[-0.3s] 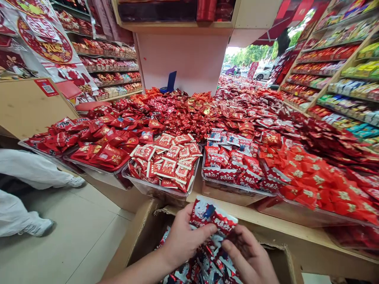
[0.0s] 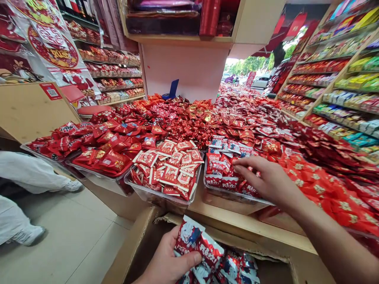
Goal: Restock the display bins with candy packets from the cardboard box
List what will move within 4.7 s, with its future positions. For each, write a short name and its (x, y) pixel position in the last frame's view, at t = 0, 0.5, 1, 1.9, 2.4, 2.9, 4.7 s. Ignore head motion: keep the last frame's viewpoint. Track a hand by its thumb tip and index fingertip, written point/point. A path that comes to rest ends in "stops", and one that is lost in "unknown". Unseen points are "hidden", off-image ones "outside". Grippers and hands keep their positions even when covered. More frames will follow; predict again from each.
bunch of red, white and blue candy packets: (199, 243) (184, 209) (194, 182) (210, 136) (225, 146) (225, 147) (223, 144)
left hand: (203, 254)/(200, 236) (187, 214)/(183, 198) (199, 186)/(194, 172) (213, 137)/(211, 137) (220, 154)/(218, 147) (218, 154)/(219, 150) (211, 237)/(217, 223)
right hand: (236, 170)/(231, 169) (217, 163)/(216, 171) (218, 166)/(213, 162) (232, 153)/(230, 150) (232, 157)/(235, 157) (233, 160)/(234, 158) (223, 256)/(223, 227)

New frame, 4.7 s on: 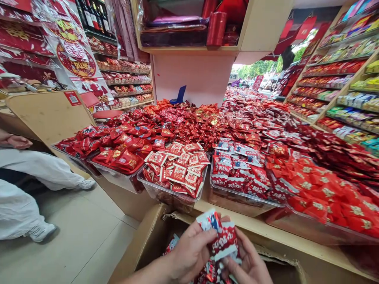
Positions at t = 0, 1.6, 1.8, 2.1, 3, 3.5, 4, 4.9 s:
red, white and blue candy packet: (226, 241) (244, 161) (244, 162) (244, 162) hidden hidden hidden hidden
red, white and blue candy packet: (209, 223) hidden (227, 255) (231, 223) (256, 176) (257, 178) (266, 163) (256, 160)
right hand: (228, 249)/(228, 224) (251, 163)/(251, 158) (256, 160)/(257, 157) (245, 222)/(240, 201) (272, 173)/(279, 172) (275, 183)/(275, 181) (273, 162)/(276, 167) (274, 157)/(278, 163)

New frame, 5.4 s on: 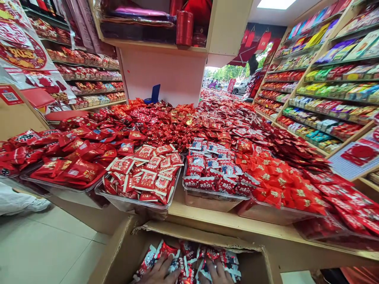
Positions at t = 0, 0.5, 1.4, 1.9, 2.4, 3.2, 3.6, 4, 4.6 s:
red, white and blue candy packet: hidden hidden (203, 236) (193, 257) (228, 230) (234, 144) (224, 146) (227, 146) hidden
left hand: outside/(183, 271) outside/(183, 281) (204, 243)/(203, 245) (200, 264)/(197, 260) (189, 224)/(197, 209) (223, 149)/(223, 146) (224, 142)/(221, 140) (225, 152)/(218, 146) (230, 165)/(232, 160)

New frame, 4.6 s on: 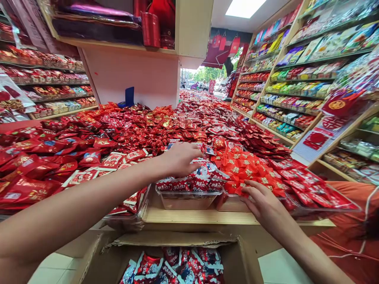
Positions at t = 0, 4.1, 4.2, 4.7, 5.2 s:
left hand: (200, 165)/(203, 160) outside outside outside/(172, 283) (161, 264)/(157, 261)
right hand: (243, 197)/(241, 192) (232, 243)/(225, 239) (208, 279)/(199, 269) outside/(177, 260) (190, 246)/(189, 230)

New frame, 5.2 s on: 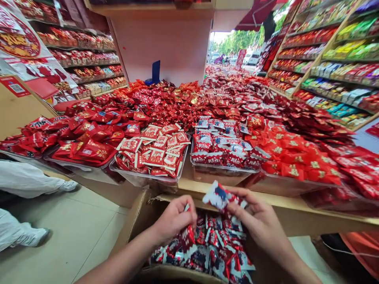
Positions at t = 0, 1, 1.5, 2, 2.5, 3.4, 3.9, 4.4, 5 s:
red, white and blue candy packet: (224, 200) (208, 207) (236, 144) (236, 143) (236, 143) hidden hidden hidden hidden
red, white and blue candy packet: (187, 235) (204, 216) (203, 212) (208, 199) (221, 182) (241, 131) hidden hidden hidden
red, white and blue candy packet: hidden hidden hidden (196, 222) (208, 224) (208, 188) (209, 168) (216, 171) (251, 131)
left hand: (201, 218)/(194, 216) (202, 212)/(205, 226) (199, 214)/(206, 219) (200, 202)/(204, 223) (215, 189)/(222, 217) unknown
right hand: (227, 210)/(223, 197) (221, 204)/(217, 198) (235, 149)/(228, 143) (227, 169)/(222, 158) (224, 178)/(224, 179) (246, 137)/(242, 135) (212, 177)/(213, 154) (224, 182)/(226, 169) (249, 140)/(248, 139)

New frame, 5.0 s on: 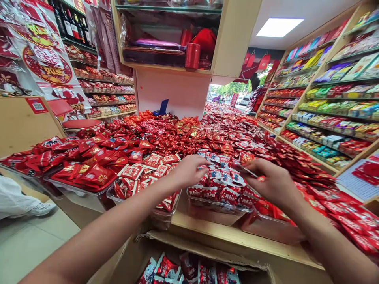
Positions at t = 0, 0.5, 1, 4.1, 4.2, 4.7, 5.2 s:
red, white and blue candy packet: (244, 170) (226, 167) (230, 171) hidden hidden hidden hidden
red, white and blue candy packet: hidden hidden hidden (201, 273) (209, 251) (213, 235) (207, 155)
left hand: (209, 172)/(213, 168) (217, 175)/(223, 170) (226, 178)/(228, 171) (208, 278)/(212, 252) (212, 254)/(213, 232) (217, 232)/(210, 216) (212, 161)/(207, 149)
right hand: (243, 178)/(242, 177) (241, 174)/(230, 174) (240, 177)/(232, 175) (201, 283)/(201, 257) (209, 263)/(207, 245) (220, 235)/(218, 236) (236, 174)/(233, 171)

